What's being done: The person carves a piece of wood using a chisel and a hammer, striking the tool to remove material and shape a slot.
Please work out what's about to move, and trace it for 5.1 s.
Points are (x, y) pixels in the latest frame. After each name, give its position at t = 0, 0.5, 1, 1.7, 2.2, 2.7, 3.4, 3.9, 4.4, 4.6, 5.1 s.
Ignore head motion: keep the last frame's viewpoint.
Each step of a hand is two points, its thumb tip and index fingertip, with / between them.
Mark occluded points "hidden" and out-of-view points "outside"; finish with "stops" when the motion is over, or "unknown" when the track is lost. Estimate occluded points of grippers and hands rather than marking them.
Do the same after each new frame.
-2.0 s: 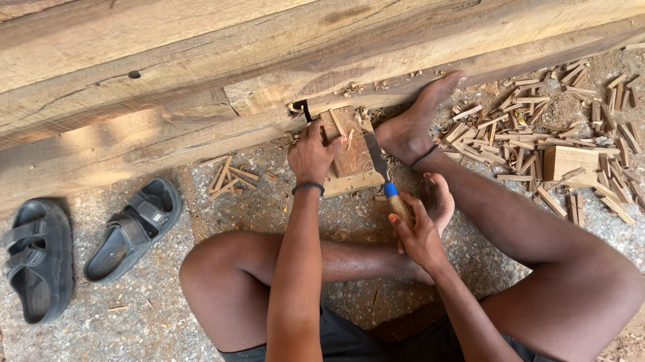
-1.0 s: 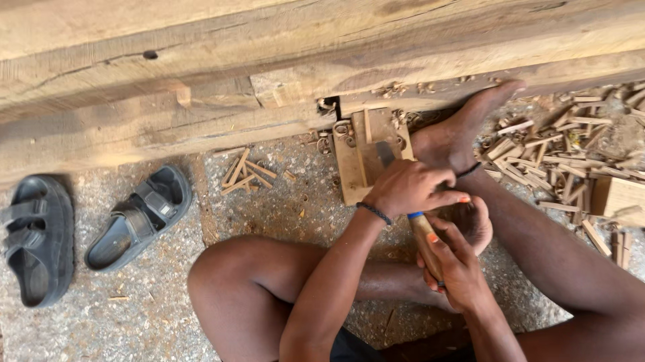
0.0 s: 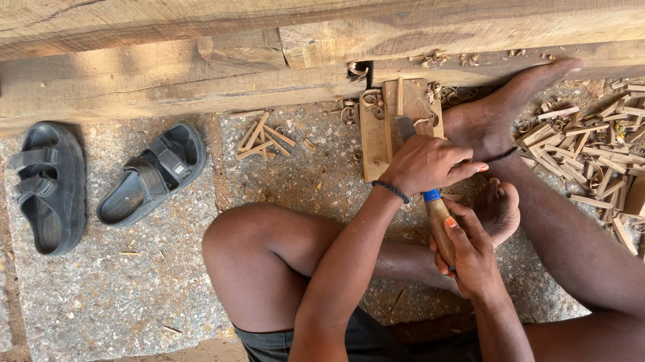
chisel with wooden handle and blue collar: (431, 194) (429, 193) (418, 188) (411, 157) (434, 152) (445, 188) (433, 178) (420, 163) (414, 153) (432, 151) (487, 185)
left hand: (482, 171)/(456, 168) (479, 167)/(449, 166) (467, 157)/(443, 162) (464, 130)/(440, 135) (483, 125)/(474, 124) (495, 171)/(468, 172) (485, 163)/(451, 162) (473, 136)/(449, 140) (464, 113)/(449, 116) (444, 143)/(434, 138) (411, 115)/(402, 92)
right hand: (450, 219)/(439, 202) (447, 216)/(438, 202) (433, 215)/(426, 200) (417, 180)/(414, 168) (442, 176)/(438, 161) (460, 215)/(454, 198) (442, 204)/(439, 191) (422, 185)/(426, 177) (423, 176)/(423, 159) (446, 173)/(438, 167) (497, 211)/(491, 201)

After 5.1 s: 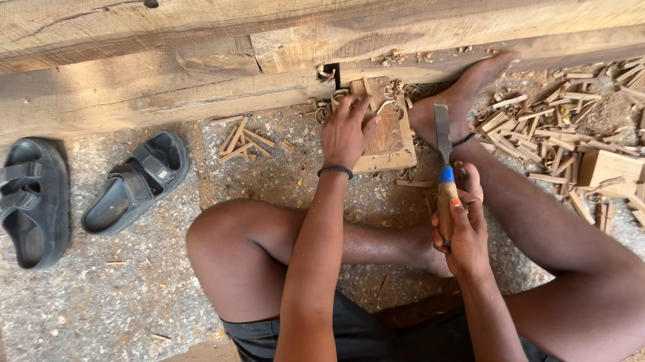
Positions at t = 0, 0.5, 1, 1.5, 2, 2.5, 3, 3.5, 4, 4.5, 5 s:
chisel with wooden handle and blue collar: (446, 175) (428, 173) (401, 180) (389, 173) (382, 160) (374, 148) (480, 152) (437, 175) (414, 180) (404, 184) (398, 183)
left hand: (376, 118)/(367, 97) (369, 116)/(355, 104) (437, 154)/(431, 137) (424, 137)/(413, 141) (419, 121)/(414, 120) (403, 110)/(405, 106) (374, 121)/(357, 96) (370, 118)/(356, 99) (383, 115)/(358, 79) (452, 166)/(424, 169) (444, 161)/(411, 164)
right hand: (456, 196)/(451, 189) (437, 198)/(435, 186) (413, 200)/(410, 193) (398, 193)/(400, 189) (386, 180)/(390, 179) (376, 166)/(379, 161) (485, 178)/(474, 177) (441, 199)/(441, 188) (426, 205)/(422, 203) (417, 203)/(412, 204) (411, 203)/(407, 209)

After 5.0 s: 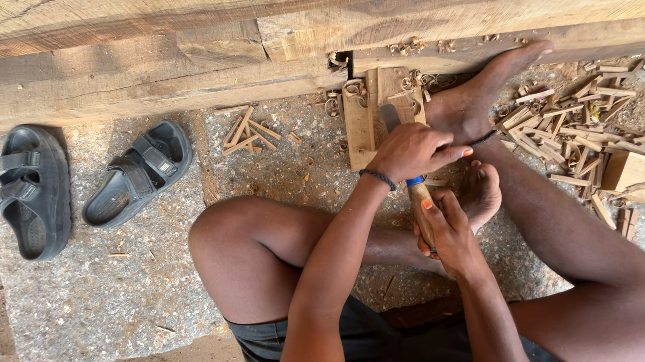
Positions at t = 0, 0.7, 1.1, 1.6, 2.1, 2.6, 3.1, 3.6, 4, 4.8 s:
chisel with wooden handle and blue collar: (414, 179) (400, 170) (398, 157) (406, 140) (419, 160) (411, 158) (400, 138) (424, 126) (483, 146) (420, 166)
left hand: (466, 157)/(429, 158) (457, 138)/(439, 134) (456, 124)/(439, 111) (461, 103)/(437, 103) (475, 122)/(450, 127) (459, 111)/(442, 117) (449, 100)/(433, 105) (426, 105)/(416, 97) (392, 106)/(380, 82) (455, 141)/(451, 112)
right hand: (428, 202)/(423, 207) (402, 194)/(408, 195) (399, 174)/(402, 178) (413, 161)/(414, 163) (428, 184)/(427, 187) (413, 186)/(420, 186) (400, 160)/(409, 164) (435, 144)/(431, 145) (486, 173)/(484, 174) (430, 189)/(430, 190)

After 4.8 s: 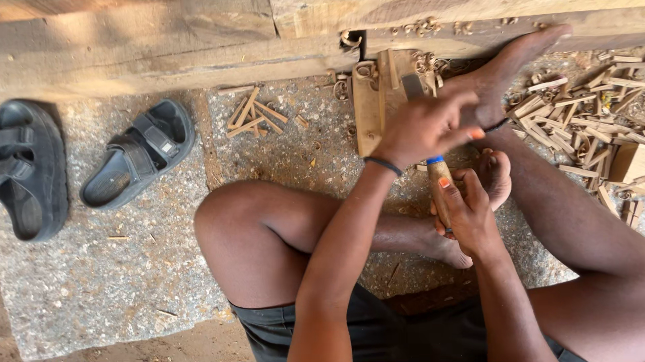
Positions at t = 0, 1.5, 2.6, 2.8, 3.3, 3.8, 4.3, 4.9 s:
chisel with wooden handle and blue collar: (434, 158) (449, 164) (445, 159) (430, 163) (414, 158) (412, 134) (406, 129) outside
left hand: (472, 132)/(469, 101) (406, 94)/(395, 72) (416, 93)/(389, 46) (461, 131)/(456, 81) (458, 119)/(450, 113) (443, 89)/(443, 89) (431, 81)/(437, 69) (380, 74)/(344, 61)
right hand: (445, 182)/(444, 183) (455, 189)/(456, 191) (457, 184)/(450, 186) (442, 186)/(436, 189) (423, 182)/(423, 187) (417, 151)/(419, 158) (416, 144)/(409, 152) outside

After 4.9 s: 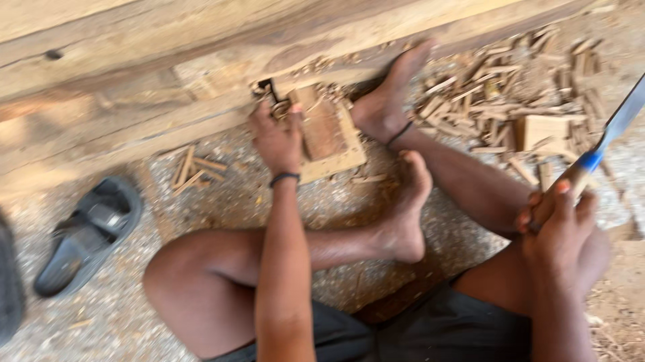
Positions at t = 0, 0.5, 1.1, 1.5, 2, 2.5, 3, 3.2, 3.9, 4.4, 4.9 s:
chisel with wooden handle and blue collar: (590, 161) (594, 166) (581, 166) (549, 198) (541, 202) hidden hidden hidden (616, 251) (591, 224) (567, 197)
thin pale wooden strip: (294, 103) (297, 102) (300, 101) (256, 95) (243, 118) (231, 140) (220, 161) stops
short brown wooden strip: hidden hidden hidden hidden hidden hidden hidden hidden hidden (428, 117) (390, 113)
left hand: (296, 106)/(265, 102) (277, 101)/(251, 99) (314, 106)/(293, 103) (255, 112)/(250, 115) (191, 121)/(167, 115) (355, 114)/(352, 111) (453, 112)/(453, 109) (435, 107)/(440, 102) (454, 117)/(455, 107) (415, 119)/(423, 117) (330, 104)/(334, 99)
right hand: (565, 182)/(568, 189) (570, 192)/(574, 188) (558, 195)/(564, 191) (559, 194)/(541, 197) (555, 194)/(538, 200) unknown

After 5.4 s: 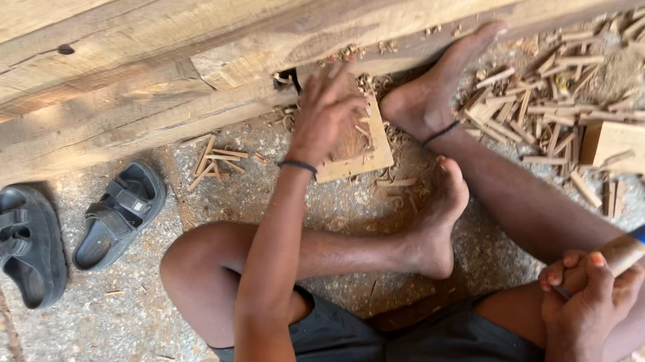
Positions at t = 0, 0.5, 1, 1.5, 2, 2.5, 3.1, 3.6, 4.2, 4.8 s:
chisel with wooden handle and blue collar: (639, 236) (626, 224) (575, 218) (436, 191) (389, 188) (385, 183) stops
short brown wooden strip: (378, 104) (342, 97) (340, 94) (345, 89) stops
left hand: (359, 106)/(361, 107) (326, 96)/(345, 85) (351, 106)/(333, 74) (364, 111)/(327, 62) (442, 167)/(422, 162) (435, 156)/(410, 159) (435, 154)/(409, 157) (430, 147)/(409, 153) stops
right hand: (594, 260)/(613, 252) (582, 251)/(599, 249) (535, 246)/(552, 243) (435, 226)/(454, 193) (401, 210)/(398, 189) (397, 203)/(392, 182) stops

